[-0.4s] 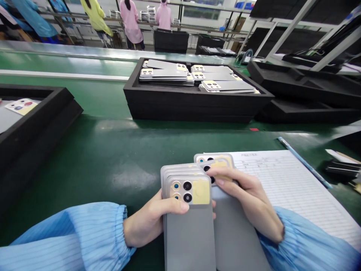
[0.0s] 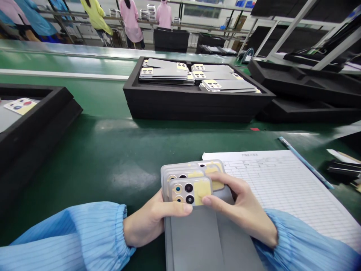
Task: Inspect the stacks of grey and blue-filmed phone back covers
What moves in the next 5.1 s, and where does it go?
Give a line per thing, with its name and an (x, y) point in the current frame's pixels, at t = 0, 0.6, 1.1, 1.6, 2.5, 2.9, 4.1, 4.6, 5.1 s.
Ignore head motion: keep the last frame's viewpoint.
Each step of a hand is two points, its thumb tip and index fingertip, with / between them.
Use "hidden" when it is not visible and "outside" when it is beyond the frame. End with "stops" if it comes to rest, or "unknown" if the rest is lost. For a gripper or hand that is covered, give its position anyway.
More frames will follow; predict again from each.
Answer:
stack of grey and blue-filmed phone back covers: (196, 222) (198, 223) (192, 221) (193, 222) (195, 226) (194, 226) (195, 224) (198, 222) (216, 212)
left hand: (194, 209)/(198, 175) (193, 206)/(196, 173) (186, 204)/(199, 184) (185, 200)/(210, 199) (184, 209)/(199, 183) (181, 208)/(192, 176) (183, 205)/(193, 177) (191, 202)/(198, 174) (180, 201)/(197, 196)
right hand: (203, 196)/(200, 183) (201, 199)/(201, 190) (241, 159)/(237, 148) (229, 166)/(222, 156) (199, 212)/(201, 205) (199, 207)/(198, 202) (199, 204)/(197, 201) (198, 207)/(197, 200) (234, 164)/(228, 152)

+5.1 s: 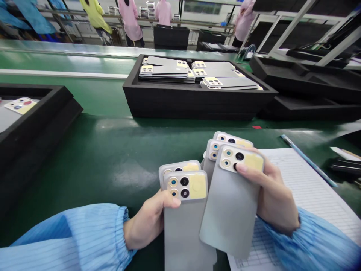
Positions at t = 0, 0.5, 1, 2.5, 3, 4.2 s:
stack of grey and blue-filmed phone back covers: (217, 211) (202, 215) (204, 218) (205, 224) (205, 226) (206, 217)
left hand: (181, 199)/(198, 194) (191, 201)/(208, 190) (193, 201)/(201, 177) (199, 211)/(212, 189) (194, 198)/(205, 180) (199, 210)/(205, 184)
right hand: (236, 162)/(229, 150) (246, 152)/(243, 136) (222, 169)/(214, 172) (217, 175)/(209, 192) (205, 195)/(196, 186) (227, 170)/(230, 141)

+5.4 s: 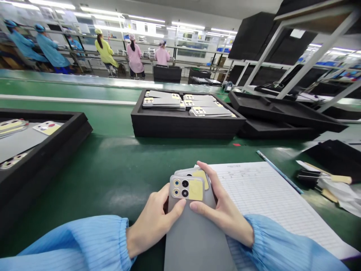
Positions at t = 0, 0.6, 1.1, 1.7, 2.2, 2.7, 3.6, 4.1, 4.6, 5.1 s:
stack of grey and blue-filmed phone back covers: (196, 224) (197, 223) (214, 169) (196, 190) (194, 176) (169, 198) (181, 218) (182, 226) stops
left hand: (185, 199)/(188, 187) (186, 197)/(183, 198) (182, 190)/(173, 185) (179, 197)/(178, 172) (174, 172)/(169, 160) (165, 172)/(164, 154) (175, 212)/(194, 208) (175, 209)/(192, 206) (176, 210)/(193, 208) (175, 210)/(193, 209)
right hand: (193, 202)/(199, 164) (194, 203)/(200, 164) (214, 175)/(199, 145) (219, 200)/(206, 187) (205, 184)/(203, 189) unknown

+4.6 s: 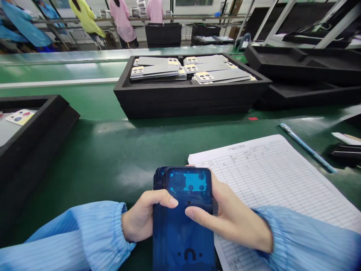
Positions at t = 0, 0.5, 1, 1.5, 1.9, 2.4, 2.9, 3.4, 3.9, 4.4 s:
stack of grey and blue-filmed phone back covers: (184, 220) (183, 218) (183, 216) (178, 214) (175, 213) (180, 212) (183, 216) (187, 227) (189, 231) (189, 224)
left hand: (175, 204)/(197, 199) (175, 204)/(197, 200) (174, 202)/(195, 200) (168, 192)/(197, 202) (167, 190)/(197, 203) (177, 199)/(193, 190) (179, 189)/(190, 182) (184, 199)/(191, 175) (191, 211)/(195, 172) (180, 195)/(188, 170)
right hand: (191, 210)/(185, 174) (191, 208)/(185, 173) (191, 208)/(185, 177) (196, 212)/(188, 184) (196, 212)/(186, 186) (192, 205)/(181, 177) (193, 209)/(181, 179) (192, 204)/(183, 173) (189, 196)/(176, 181) (190, 209)/(179, 181)

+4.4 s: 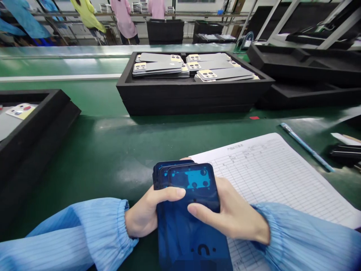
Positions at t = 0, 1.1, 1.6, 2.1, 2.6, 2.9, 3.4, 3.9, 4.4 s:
stack of grey and blue-filmed phone back covers: (192, 218) (187, 214) (194, 210) (195, 211) (188, 213) (197, 210) (197, 212) (201, 206) (200, 205)
left hand: (182, 191)/(190, 166) (174, 196)/(184, 188) (185, 192)/(192, 166) (183, 193)/(194, 174) (180, 195)/(194, 182) (185, 198)/(195, 176) (183, 195)/(193, 172) (173, 192)/(189, 186) (182, 190)/(198, 178)
right hand: (193, 204)/(181, 177) (228, 154)/(237, 121) (209, 171)/(189, 171) (195, 188)/(190, 182) (231, 150)/(235, 125) (214, 169)/(199, 160) (194, 195)/(190, 178) (205, 176)/(200, 169) (221, 160)/(219, 133)

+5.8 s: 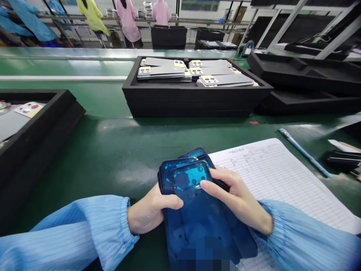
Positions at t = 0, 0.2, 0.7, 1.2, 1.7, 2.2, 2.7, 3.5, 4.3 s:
stack of grey and blue-filmed phone back covers: (203, 212) (205, 212) (205, 208) (211, 197) (204, 203) (203, 205) (202, 207) (204, 205) (205, 205)
left hand: (189, 205)/(192, 168) (191, 203)/(193, 167) (185, 198)/(194, 177) (182, 190)/(197, 179) (188, 194)/(193, 168) (190, 195)/(190, 165) (190, 193)/(193, 171) (188, 190)/(193, 168) (188, 189)/(192, 167)
right hand: (203, 181)/(199, 191) (200, 185)/(198, 187) (203, 179)/(202, 179) (227, 156)/(221, 150) (216, 165)/(206, 158) (209, 172)/(204, 163) (202, 185)/(199, 174) (216, 167)/(206, 154) (210, 173)/(207, 157)

